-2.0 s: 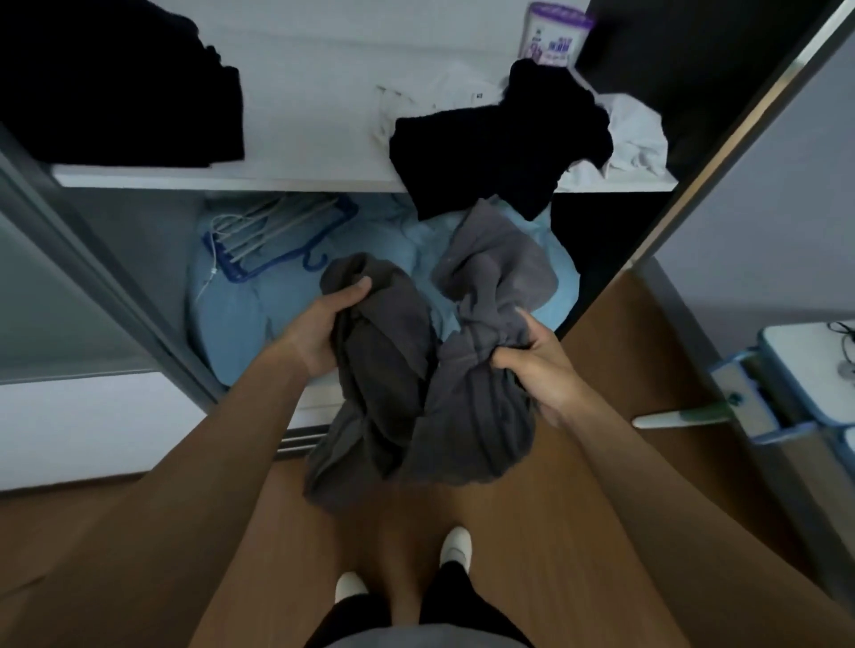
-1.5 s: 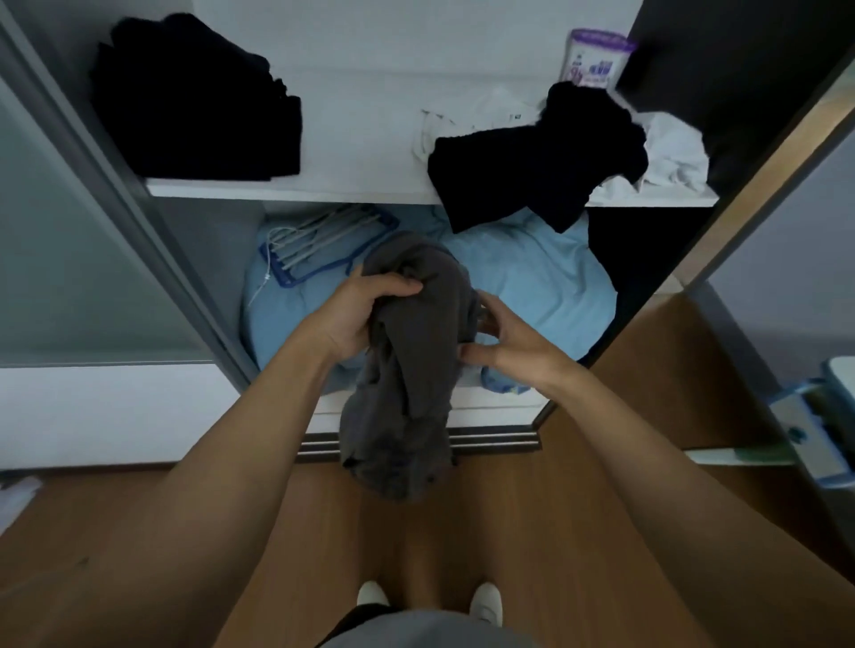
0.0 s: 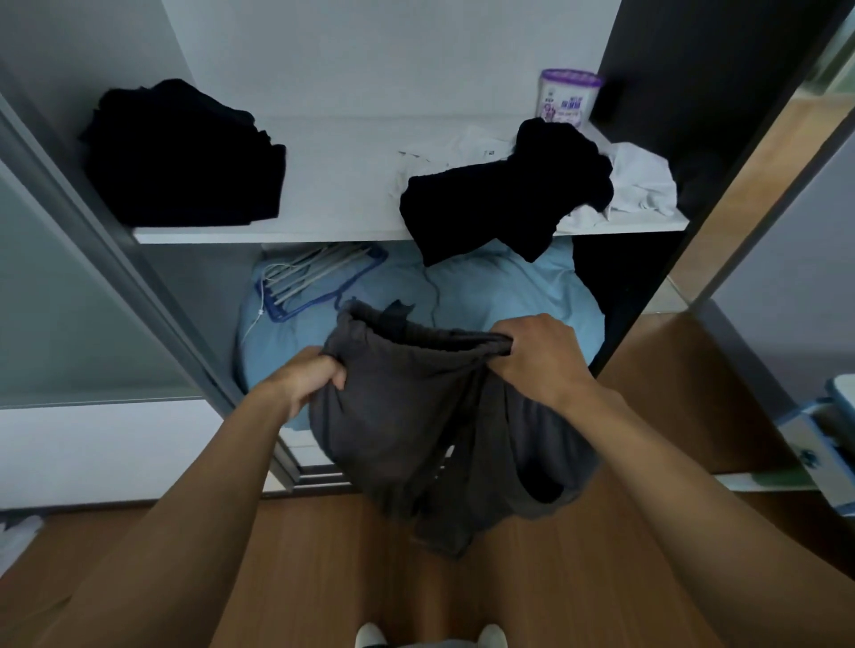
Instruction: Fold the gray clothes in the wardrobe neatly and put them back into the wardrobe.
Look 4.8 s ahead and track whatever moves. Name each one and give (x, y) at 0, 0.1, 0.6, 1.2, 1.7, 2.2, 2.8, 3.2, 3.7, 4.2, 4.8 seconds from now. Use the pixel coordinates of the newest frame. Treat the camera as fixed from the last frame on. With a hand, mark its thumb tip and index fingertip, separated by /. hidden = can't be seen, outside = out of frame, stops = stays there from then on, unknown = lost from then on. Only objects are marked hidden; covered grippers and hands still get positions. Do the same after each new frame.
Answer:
gray sweatpants: (448, 414) (442, 414) (455, 411) (411, 420) (385, 434) (388, 435) (389, 427) (393, 426) (398, 427) (399, 438) (402, 439)
left hand: (337, 390)/(352, 380) (341, 389)/(360, 375) (433, 367)/(417, 368) (403, 370)/(407, 374) (407, 333)/(411, 352) (423, 345)/(421, 360) (426, 337)/(416, 358) (430, 348)/(396, 369) (434, 347)/(408, 367) (437, 364)/(403, 378) (434, 359)/(404, 374)
right hand: (487, 348)/(501, 359) (476, 350)/(490, 361) (475, 329)/(484, 337) (466, 349)/(461, 356) (427, 395)/(413, 395) (449, 379)/(421, 381) (406, 429)/(395, 429) (429, 424)/(441, 438) (466, 436)/(456, 425) (461, 442)/(467, 444) (490, 389)/(483, 374)

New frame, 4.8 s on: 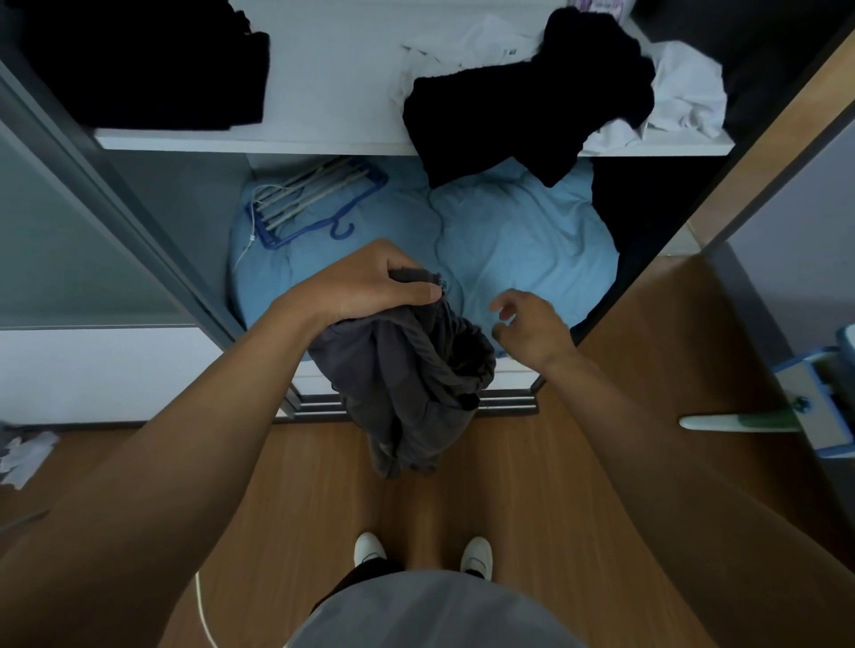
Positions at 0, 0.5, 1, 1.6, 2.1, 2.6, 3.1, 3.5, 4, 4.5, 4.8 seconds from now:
gray sweatpants: (401, 374) (428, 364) (448, 352) (444, 356) (415, 359) (417, 358) (429, 345) (434, 340) (419, 376) (429, 375) (423, 351)
left hand: (438, 290)/(404, 307) (432, 339)/(419, 329) (372, 346)/(389, 340) (369, 278)/(385, 280) (415, 240)/(411, 209) (421, 258)/(429, 261) (451, 278)/(459, 252) (411, 280)/(433, 229) (428, 292)/(457, 279) (382, 330)/(377, 334) (374, 296)/(385, 287)
right hand: (495, 325)/(488, 310) (540, 268)/(528, 255) (586, 257)/(580, 234) (529, 283)/(504, 275) (438, 294)/(419, 248) (437, 285)/(423, 247) (453, 291)/(449, 253) (495, 297)/(493, 254) (464, 316)/(454, 270) (483, 307)/(465, 298) (486, 329)/(471, 284)

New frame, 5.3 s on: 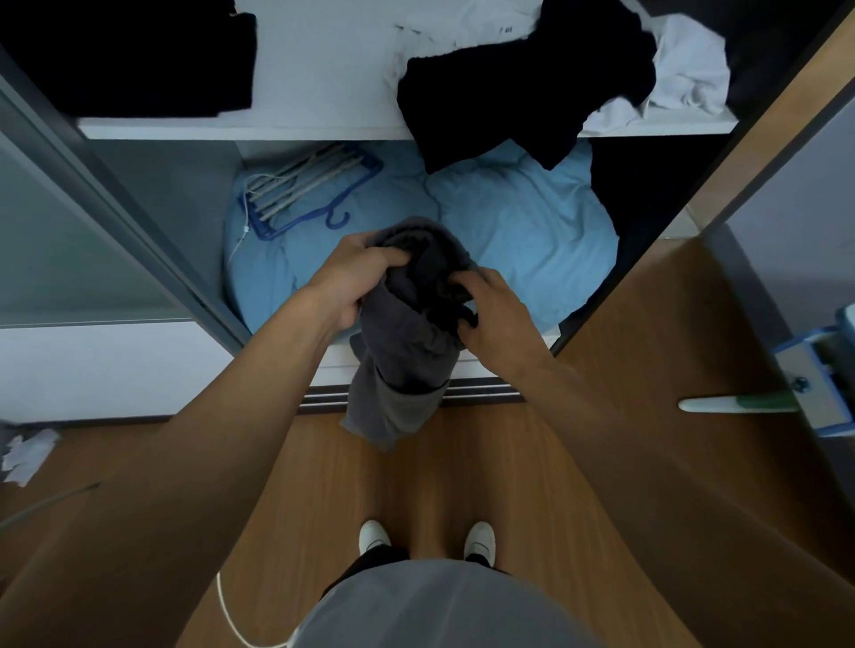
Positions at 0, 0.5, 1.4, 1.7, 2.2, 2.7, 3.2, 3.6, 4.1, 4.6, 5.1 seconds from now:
gray sweatpants: (407, 334) (403, 371) (385, 322) (373, 337) (404, 346) (419, 361) (415, 347) (420, 330) (425, 311) (425, 293) (433, 249)
left hand: (409, 255)/(415, 240) (340, 317)/(341, 325) (383, 248)/(385, 245) (379, 258)/(375, 246) (381, 249)/(374, 245) (412, 278)/(422, 255) (409, 238)/(419, 245) (426, 218)/(433, 236) (428, 265)/(424, 205) (410, 198)/(391, 161) (394, 150)/(400, 131)
right hand: (463, 321)/(452, 280) (466, 343)/(465, 341) (421, 332)/(448, 271) (382, 316)/(397, 282) (410, 330)/(417, 330) (411, 309)/(417, 294) (427, 320)/(424, 290) (439, 307)/(454, 311) (449, 248)/(432, 201) (494, 210)/(491, 158) (481, 196)/(471, 184)

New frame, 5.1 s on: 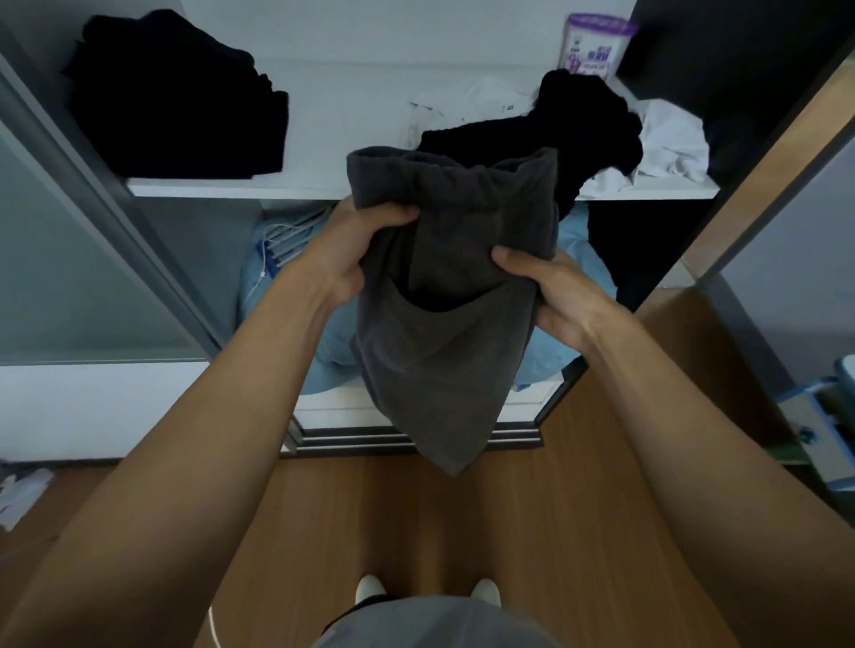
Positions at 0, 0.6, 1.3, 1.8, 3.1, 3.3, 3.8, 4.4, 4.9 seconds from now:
gray sweatpants: (448, 301) (444, 334) (437, 368) (449, 380) (440, 351) (438, 365) (413, 379) (415, 378) (399, 391)
left hand: (415, 215)/(420, 198) (414, 220)/(441, 231) (418, 278)/(435, 293) (414, 354)/(411, 354) (390, 280)/(406, 284) (383, 302)/(392, 294) (363, 293)/(345, 273) (366, 293)/(364, 296) (354, 343)/(349, 311)
right hand: (491, 256)/(482, 244) (489, 293)/(473, 299) (503, 322)/(479, 332) (511, 289)/(485, 307) (504, 333)/(490, 326) (504, 315)/(483, 310) (455, 335)/(448, 328) (483, 324)/(474, 316) (432, 374)/(436, 336)

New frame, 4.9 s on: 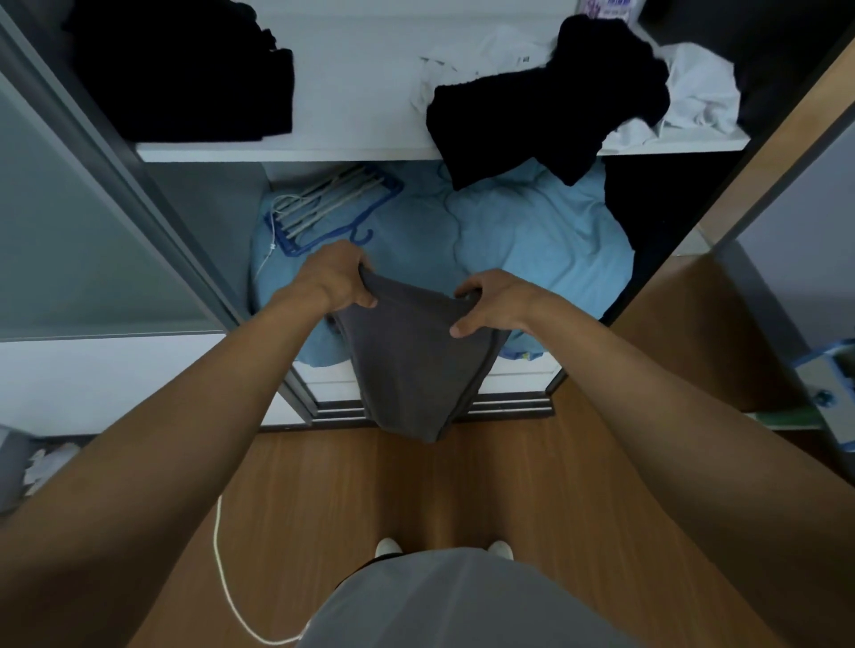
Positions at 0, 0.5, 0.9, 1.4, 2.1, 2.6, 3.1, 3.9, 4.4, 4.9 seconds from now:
gray sweatpants: (419, 354) (390, 344) (378, 340) (369, 317) (408, 360) (427, 384) (442, 386) (420, 346) (418, 353) (428, 302)
left hand: (373, 307)/(366, 276) (317, 306)/(322, 288) (282, 272)/(286, 269) (327, 260)/(340, 232) (322, 270)/(292, 261) (302, 334)/(348, 360) (393, 368)/(392, 368) (371, 307)/(339, 265) (357, 325)/(383, 313) (368, 270)/(358, 266)
right hand: (453, 336)/(455, 298) (459, 288)/(468, 296) (444, 275)/(417, 257) (414, 337)/(428, 299) (462, 348)/(437, 341) (468, 320)/(443, 306) (480, 312)/(451, 314) (506, 285)/(458, 311) (465, 349)/(466, 323) (444, 380)/(426, 418)

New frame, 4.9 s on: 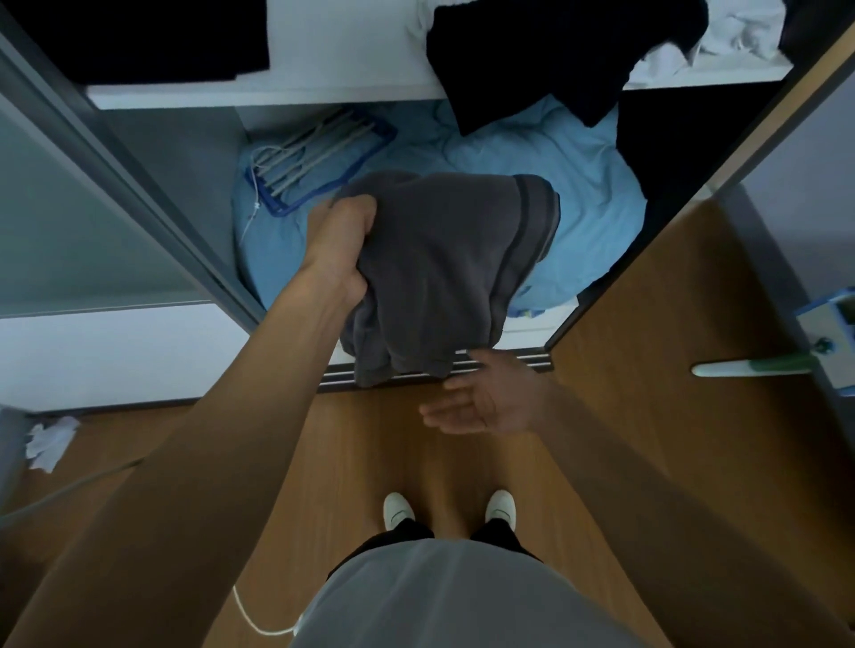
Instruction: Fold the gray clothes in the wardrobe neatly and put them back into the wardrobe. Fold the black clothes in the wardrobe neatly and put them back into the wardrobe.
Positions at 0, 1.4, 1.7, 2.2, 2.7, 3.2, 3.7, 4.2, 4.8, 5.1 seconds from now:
gray sweatpants: (441, 267) outside (353, 43) (343, 30) outside stops
black long-sleeved garment: (558, 51) (558, 51) (558, 51) (558, 51) (580, 51) (561, 30) (577, 55) (575, 89) (495, 292) (460, 307)
left hand: (374, 234)/(364, 230) outside outside outside outside outside outside (604, 77)/(604, 100) (480, 139)/(480, 165) (527, 162)/(527, 176)
right hand: (458, 350)/(438, 389) outside outside outside (502, 10)/(532, 13) outside (655, 49)/(638, 79) (697, 6)/(655, 5) (564, 301)/(556, 282) (511, 208)/(499, 144)

